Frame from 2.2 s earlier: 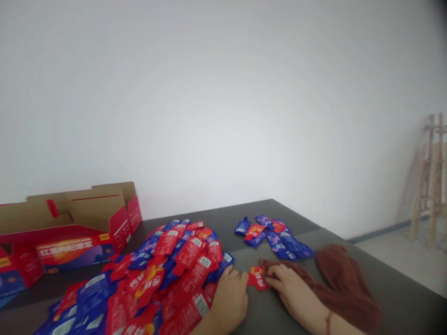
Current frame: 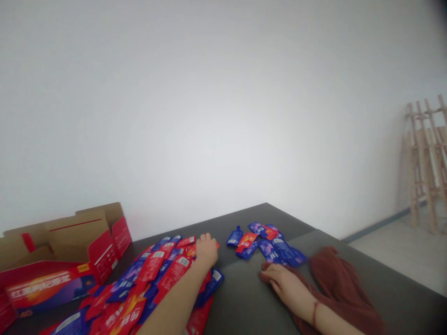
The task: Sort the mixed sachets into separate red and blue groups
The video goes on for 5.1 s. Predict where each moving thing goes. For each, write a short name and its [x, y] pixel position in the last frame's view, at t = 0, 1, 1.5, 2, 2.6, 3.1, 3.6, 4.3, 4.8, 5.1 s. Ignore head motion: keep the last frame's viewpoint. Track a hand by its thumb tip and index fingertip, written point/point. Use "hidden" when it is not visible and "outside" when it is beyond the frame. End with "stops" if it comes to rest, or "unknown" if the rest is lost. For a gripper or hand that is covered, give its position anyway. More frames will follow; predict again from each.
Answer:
red sachet: [216, 246] [220, 258] stops
blue sachet: [235, 237] [249, 256] [249, 277] [255, 277] [254, 293] [250, 295] [254, 294] [256, 294] [251, 292] [256, 291]
left hand: [214, 253]/[214, 247] [259, 272]/[255, 264] [241, 259]/[247, 258] [244, 292]/[247, 295] [237, 309]/[245, 290] [235, 311]/[246, 288] [234, 308]/[246, 289] [235, 310]/[243, 282] stops
right hand: [268, 278]/[264, 285] [270, 272]/[259, 268] [268, 290]/[255, 293] [278, 260]/[273, 257] [260, 290]/[262, 298] [252, 300]/[255, 308] [265, 280]/[261, 285] [265, 280]/[262, 286] [249, 306]/[245, 316] [269, 283]/[264, 290]

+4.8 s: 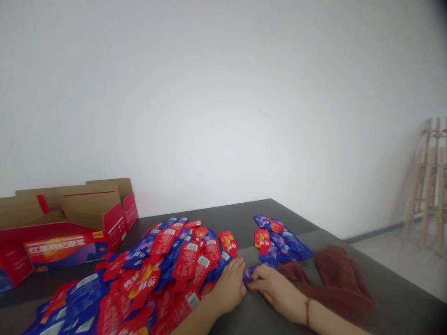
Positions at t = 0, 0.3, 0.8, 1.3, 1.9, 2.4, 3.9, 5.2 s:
brown cloth: [338, 284] [341, 284] [339, 283] [341, 284] [342, 284] [343, 284] [346, 279] [342, 284]
blue sachet: [256, 275] [261, 275] [260, 275] [261, 277] [263, 278] [263, 278] [219, 241] [219, 241]
red sachet: [262, 239] [262, 239] [262, 239] [262, 239] [262, 239] [262, 239] [260, 238] [262, 279]
left hand: [240, 289]/[248, 266] [241, 289]/[247, 266] [241, 289]/[252, 269] [241, 289]/[253, 270] [252, 285]/[254, 271] [252, 284]/[254, 271] [261, 242]/[252, 237] [245, 278]/[253, 267]
right hand: [257, 287]/[252, 295] [275, 269]/[269, 275] [268, 262]/[263, 267] [277, 268]/[269, 264] [275, 273]/[267, 269] [279, 272]/[269, 271] [279, 260]/[272, 267] [269, 272]/[262, 274]

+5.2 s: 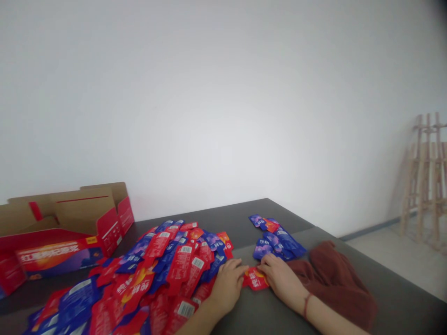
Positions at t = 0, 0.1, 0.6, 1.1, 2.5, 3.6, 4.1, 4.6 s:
right hand: [264, 272]/[257, 273] [261, 274]/[254, 276] [275, 282]/[263, 285] [272, 295]/[258, 296] [271, 276]/[268, 281] stops

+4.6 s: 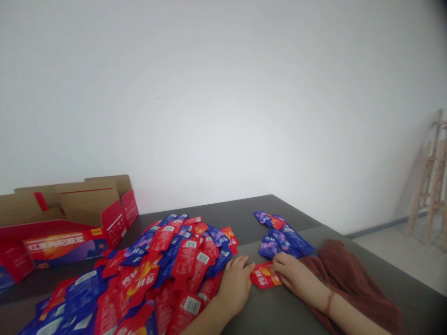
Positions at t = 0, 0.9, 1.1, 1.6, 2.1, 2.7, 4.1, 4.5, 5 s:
left hand: [247, 275]/[256, 265] [247, 276]/[256, 265] [247, 277]/[256, 265] [247, 276]/[256, 266] [247, 277]/[256, 265] [257, 285]/[257, 267] [266, 292]/[259, 268] stops
right hand: [277, 272]/[273, 279] [278, 272]/[274, 278] [277, 271]/[274, 278] [274, 273]/[271, 277] [276, 272]/[274, 279] [280, 267]/[272, 258] [270, 270]/[267, 274] [265, 269]/[263, 273] [267, 265]/[266, 268]

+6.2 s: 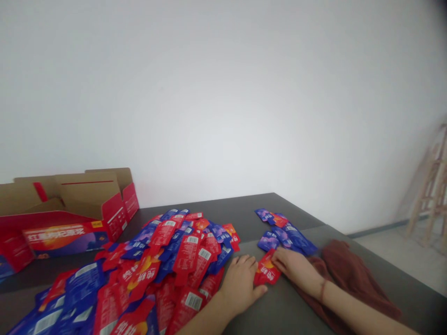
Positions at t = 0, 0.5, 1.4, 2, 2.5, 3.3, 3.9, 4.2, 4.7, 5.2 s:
right hand: [276, 261]/[275, 268] [273, 260]/[273, 266] [273, 258]/[273, 265] [274, 260]/[273, 268] [275, 258]/[275, 265] [277, 257]/[277, 265] [293, 235]/[292, 239] [275, 255]/[270, 255] [268, 255]/[265, 260] [279, 256]/[272, 258]

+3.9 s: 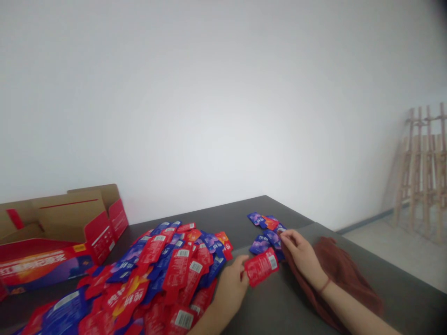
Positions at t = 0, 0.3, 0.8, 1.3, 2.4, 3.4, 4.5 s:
red sachet: [261, 266] [256, 271] [257, 273] [258, 272] [203, 238] [209, 245] [209, 245]
blue sachet: [260, 245] [260, 245] [260, 245] [260, 245] [260, 245] [262, 258] [259, 268]
left hand: [244, 276]/[250, 259] [241, 279]/[248, 265] [238, 282]/[249, 268] [239, 282]/[249, 267] [204, 242]/[202, 234] [270, 283]/[262, 279] [237, 284]/[241, 253]
right hand: [281, 237]/[281, 241] [268, 259]/[263, 260] [261, 260]/[258, 266] [271, 260]/[265, 263] [268, 261]/[263, 256] [281, 262]/[273, 261] [265, 265]/[264, 273]

